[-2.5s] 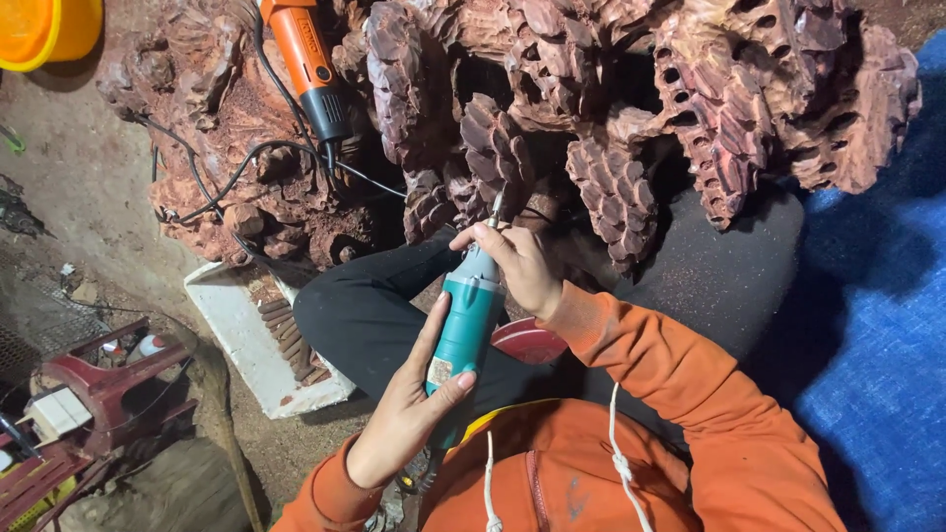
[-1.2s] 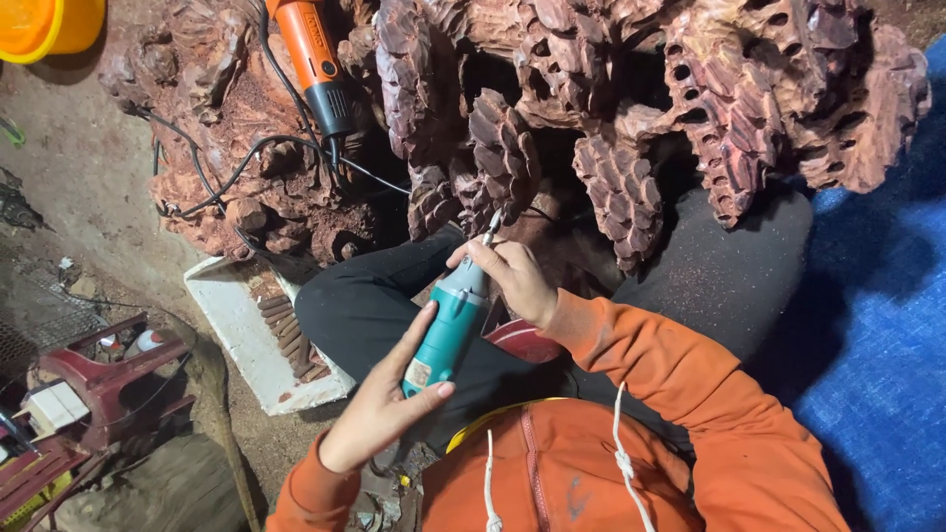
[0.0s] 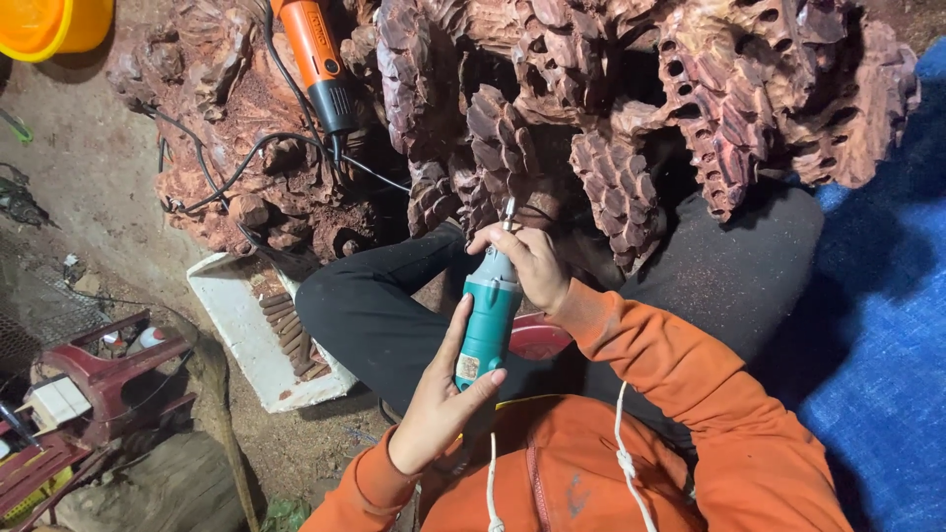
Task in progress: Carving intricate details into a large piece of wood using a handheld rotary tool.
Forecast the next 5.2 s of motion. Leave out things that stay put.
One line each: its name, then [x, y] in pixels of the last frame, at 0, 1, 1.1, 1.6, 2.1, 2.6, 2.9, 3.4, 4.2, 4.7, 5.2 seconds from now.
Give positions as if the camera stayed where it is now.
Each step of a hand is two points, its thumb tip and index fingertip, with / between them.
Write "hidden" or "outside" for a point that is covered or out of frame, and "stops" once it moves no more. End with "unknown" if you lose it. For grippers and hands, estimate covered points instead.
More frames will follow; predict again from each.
teal rotary carving tool: [488, 318] [441, 304] [440, 305] [450, 314] [439, 303] [442, 297] [435, 296] [426, 294] [419, 279] [431, 288] [444, 295]
left hand: [500, 377]/[472, 297] [439, 367]/[435, 287] [439, 368]/[434, 288] [452, 374]/[439, 299] [447, 365]/[433, 285] [448, 358]/[434, 283] [429, 362]/[429, 277] [417, 357]/[418, 276] [397, 337]/[414, 266] [426, 349]/[428, 279] [440, 359]/[440, 283]
right hand: [501, 235]/[477, 256] [480, 227]/[451, 255] [480, 228]/[453, 258] [477, 238]/[460, 268] [457, 231]/[463, 267] [450, 222]/[463, 267] [465, 226]/[474, 263] [456, 229]/[477, 269] [464, 228]/[476, 260] [453, 228]/[446, 255] [477, 229]/[445, 249]

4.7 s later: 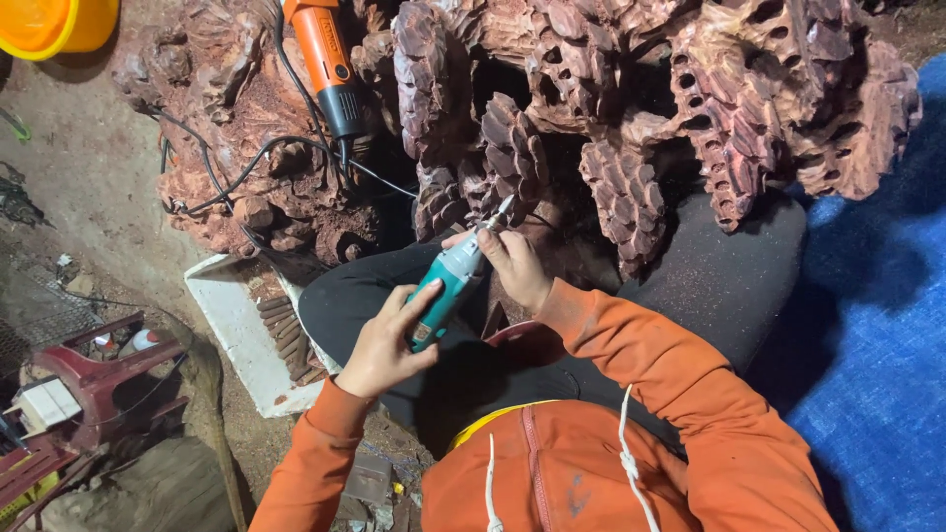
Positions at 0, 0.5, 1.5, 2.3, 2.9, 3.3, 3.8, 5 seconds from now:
teal rotary carving tool: [442, 290] [455, 296] [478, 305] [473, 295] [483, 301] [482, 305] [482, 304] [436, 299]
left hand: [434, 350]/[439, 281] [449, 360]/[451, 285] [485, 370]/[468, 291] [498, 346]/[460, 277] [505, 351]/[467, 283] [501, 354]/[466, 283] [495, 381]/[469, 298] [425, 375]/[427, 276]
right hand: [468, 230]/[458, 257] [490, 231]/[457, 252] [503, 224]/[462, 247] [478, 209]/[446, 238] [498, 214]/[458, 247] [500, 215]/[461, 249] [500, 217]/[459, 253] [481, 210]/[462, 242]

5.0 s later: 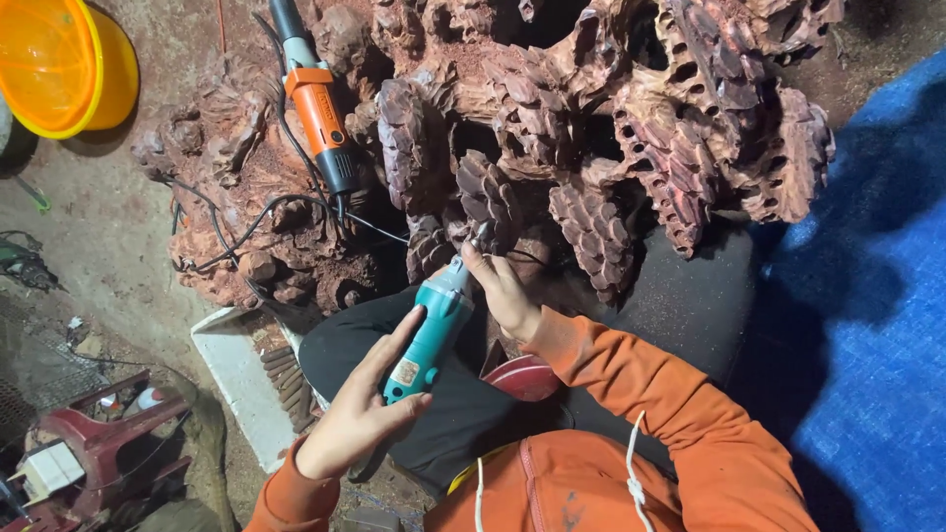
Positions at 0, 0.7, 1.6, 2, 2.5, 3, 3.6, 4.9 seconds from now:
teal rotary carving tool: [430, 332] [420, 334] [445, 331] [446, 329] [436, 332] [429, 335] [445, 339] [456, 338]
left hand: [421, 406]/[421, 312] [411, 411]/[410, 315] [444, 408]/[438, 315] [446, 406]/[439, 314] [432, 412]/[428, 314] [428, 416]/[421, 318] [455, 408]/[435, 329] [467, 394]/[444, 332]
right hand: [470, 249]/[454, 278] [460, 251]/[446, 282] [481, 248]/[436, 281] [479, 247]/[434, 283] [471, 246]/[430, 282] [463, 249]/[423, 284] [457, 263]/[449, 288] [461, 270]/[451, 291]

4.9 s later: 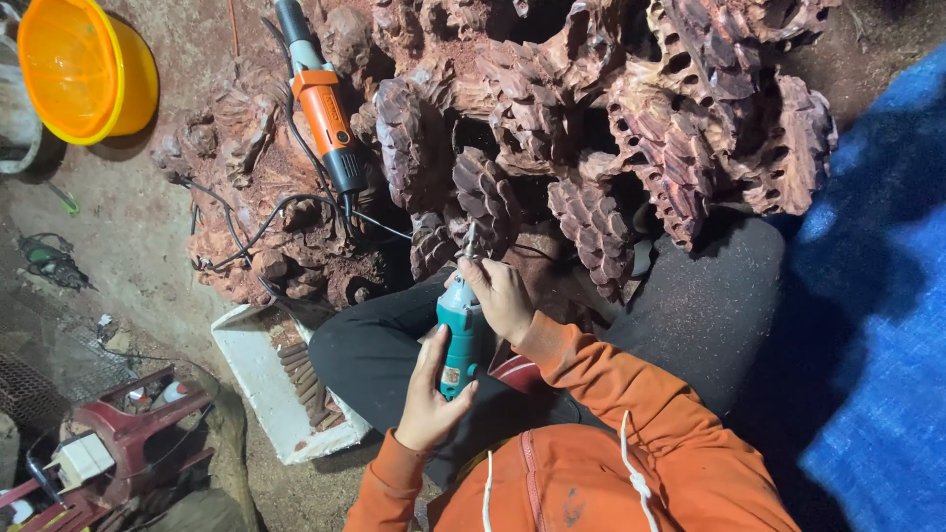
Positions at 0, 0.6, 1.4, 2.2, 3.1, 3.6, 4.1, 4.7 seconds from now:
teal rotary carving tool: [460, 331] [457, 329] [465, 349] [479, 337] stops
left hand: [472, 387]/[448, 326] [469, 384]/[450, 326] [475, 408]/[441, 326] [494, 395]/[456, 319] [488, 385]/[456, 321] stops
right hand: [463, 263]/[454, 285] [464, 267]/[454, 288] [459, 266]/[477, 291] [475, 257]/[471, 282] stops

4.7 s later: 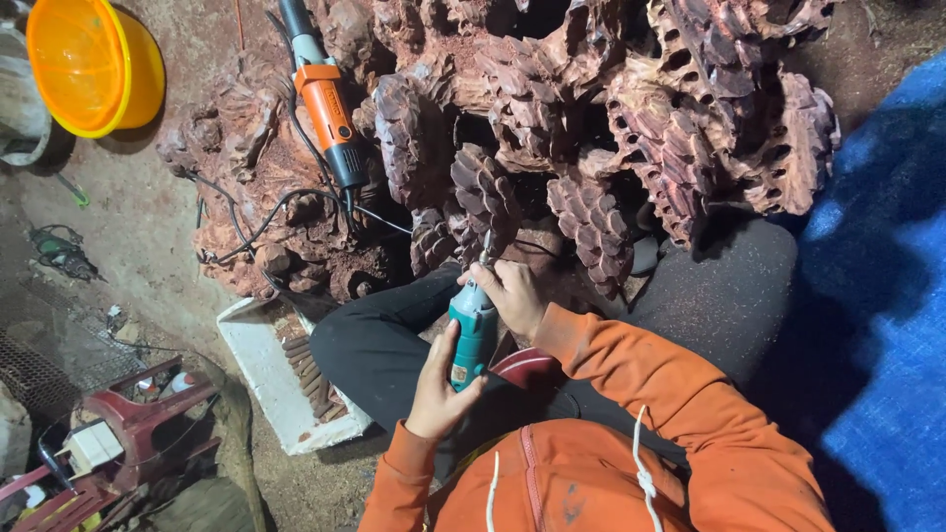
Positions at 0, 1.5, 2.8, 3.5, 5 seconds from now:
teal rotary carving tool: [471, 331] [472, 335] [499, 341] [499, 344] [464, 314]
left hand: [486, 381]/[460, 320] [487, 388]/[462, 326] [524, 392]/[483, 328] [518, 398]/[480, 331] [444, 365]/[453, 298]
right hand: [475, 269]/[466, 284] [474, 273]/[468, 288] [489, 271]/[483, 277] [493, 273]/[487, 285] [509, 249]/[502, 276]

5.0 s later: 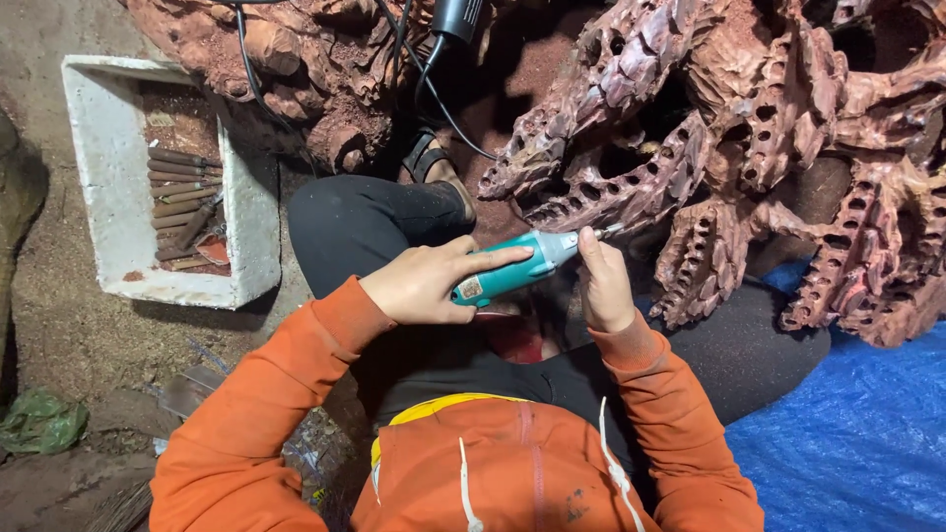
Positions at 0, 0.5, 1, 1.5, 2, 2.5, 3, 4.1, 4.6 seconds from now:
teal rotary carving tool: [510, 267] [520, 288] [537, 299] [539, 305] [547, 304] [551, 300] [543, 312] [571, 309] [557, 319]
left hand: [468, 313]/[520, 248] [494, 344]/[527, 274] [513, 355]/[540, 282] [522, 361]/[541, 288] [536, 364]/[545, 286] [537, 355]/[549, 284] [541, 390]/[545, 282] [579, 371]/[570, 276] [565, 376]/[553, 285]
right hand: [591, 226]/[562, 247] [576, 234]/[550, 252] [590, 241]/[552, 245] [590, 246]/[561, 248] [592, 243]/[573, 253] [599, 241]/[574, 250] [578, 235]/[561, 263] [619, 214]/[574, 240] [604, 224]/[565, 244]

